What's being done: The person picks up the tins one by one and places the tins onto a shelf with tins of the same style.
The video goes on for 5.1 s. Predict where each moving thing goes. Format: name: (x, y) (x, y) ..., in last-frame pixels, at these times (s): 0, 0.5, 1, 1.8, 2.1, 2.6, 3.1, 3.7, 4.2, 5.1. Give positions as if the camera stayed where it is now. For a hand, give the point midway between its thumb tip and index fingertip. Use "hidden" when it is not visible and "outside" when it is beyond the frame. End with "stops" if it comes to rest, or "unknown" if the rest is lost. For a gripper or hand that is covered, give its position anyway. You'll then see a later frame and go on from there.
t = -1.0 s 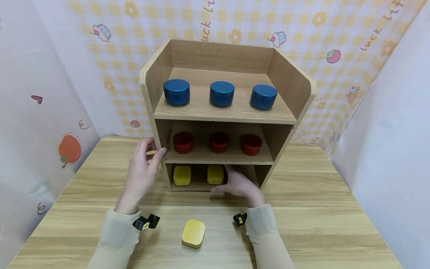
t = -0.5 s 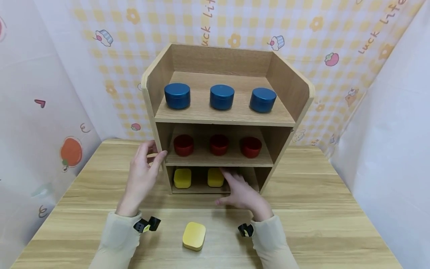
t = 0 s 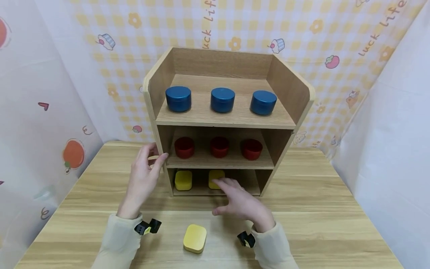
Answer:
yellow square tin: (195, 238) (195, 238) (195, 238) (194, 236) (193, 229) (206, 207) (233, 194) (242, 185) (245, 180) (245, 179)
right hand: (209, 198) (198, 217) (192, 236) (190, 239) (190, 232) (204, 208) (232, 195) (241, 186) (243, 188) (243, 179)

